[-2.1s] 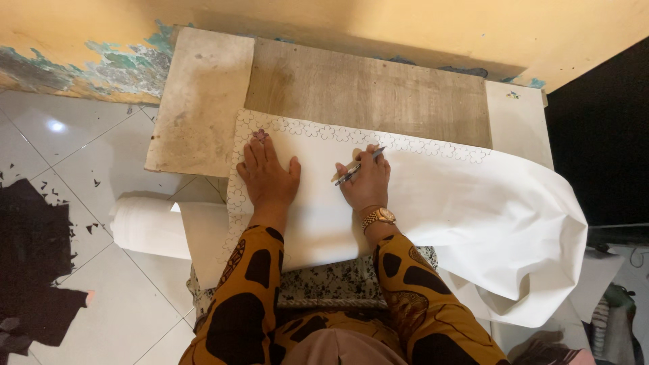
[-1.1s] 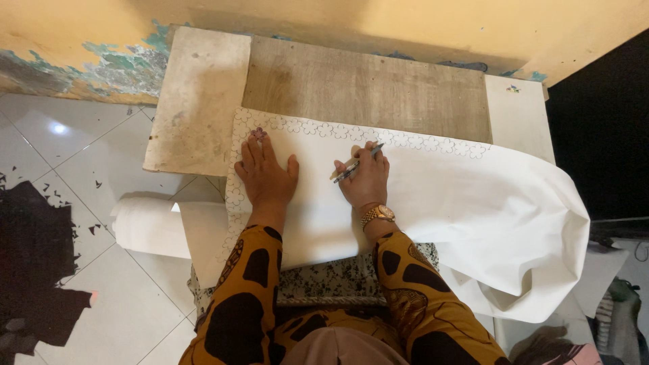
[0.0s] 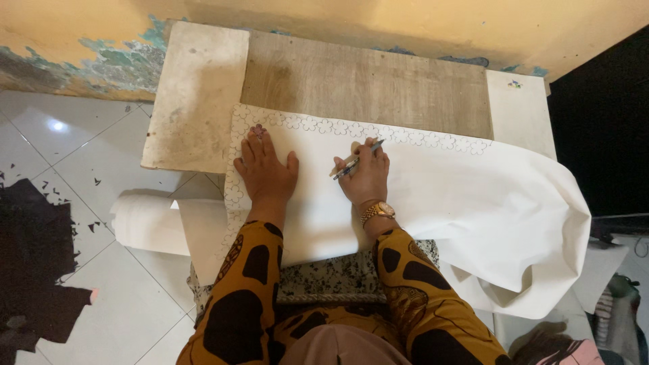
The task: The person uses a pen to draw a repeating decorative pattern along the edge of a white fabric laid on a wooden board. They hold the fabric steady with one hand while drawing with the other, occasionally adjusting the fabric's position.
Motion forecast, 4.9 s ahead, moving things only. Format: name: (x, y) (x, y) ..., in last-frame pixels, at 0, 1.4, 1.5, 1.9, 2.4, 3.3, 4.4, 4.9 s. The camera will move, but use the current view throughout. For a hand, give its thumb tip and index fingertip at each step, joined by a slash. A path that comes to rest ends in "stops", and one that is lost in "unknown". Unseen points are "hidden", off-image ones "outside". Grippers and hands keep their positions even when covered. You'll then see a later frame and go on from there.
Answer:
left hand: (291, 154)/(261, 131) (292, 156)/(261, 132) (291, 155)/(260, 130) (292, 155)/(259, 131) (293, 156)/(261, 132) (293, 157)/(262, 133) (250, 137)/(261, 132) (255, 136)/(260, 132)

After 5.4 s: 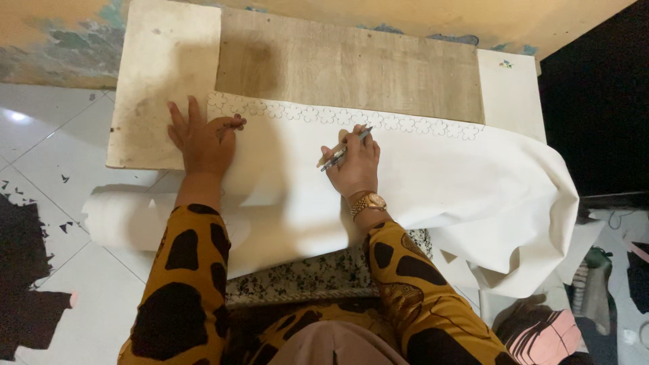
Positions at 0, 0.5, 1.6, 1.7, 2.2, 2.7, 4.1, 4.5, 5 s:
left hand: (229, 130)/(238, 123) (231, 126)/(237, 121) (233, 124)/(241, 120) (234, 124)/(240, 121) (236, 127)/(242, 122) (242, 126)/(243, 122) (278, 147)/(241, 124) (278, 149)/(241, 124) (276, 154)/(240, 131)
right hand: (328, 156)/(344, 142) (328, 155)/(344, 141) (326, 153)/(343, 140) (327, 154)/(343, 141) (327, 156)/(344, 135) (329, 159)/(344, 140) (331, 151)/(353, 128) (330, 153)/(348, 135) (329, 153)/(345, 138)

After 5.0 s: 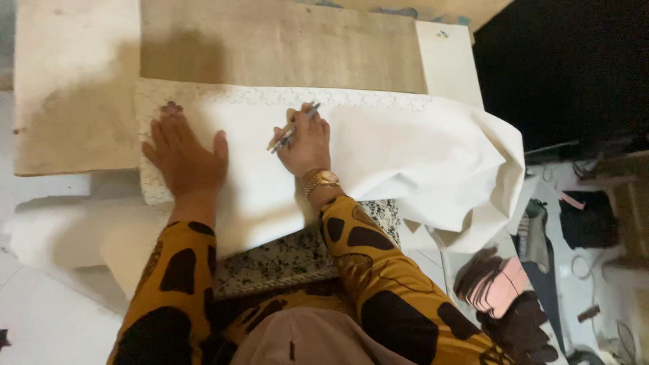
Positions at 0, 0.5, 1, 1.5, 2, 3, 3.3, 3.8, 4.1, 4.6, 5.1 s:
ballpoint pen: (295, 128) (294, 131) (294, 130) (296, 128) (295, 128) (297, 129) (300, 126) (249, 87) (229, 72) (213, 72) (212, 77)
small purple flower template: (171, 111) (170, 114) (173, 113) (175, 110) (175, 108) (176, 110) (180, 106) stops
left hand: (220, 136)/(175, 115) (220, 139)/(174, 114) (222, 139)/(178, 116) (223, 136)/(176, 110) (223, 137)/(178, 112) (225, 134)/(179, 110) (227, 133)/(182, 113) (229, 134)/(189, 111) stops
right hand: (277, 131)/(291, 113) (276, 136)/(291, 119) (277, 135)/(292, 118) (277, 134)/(290, 115) (278, 135)/(291, 115) (277, 134)/(293, 114) (280, 132)/(293, 114) (237, 72)/(217, 72) (199, 73)/(196, 69) (193, 81)/(194, 72) (195, 89)/(198, 82)

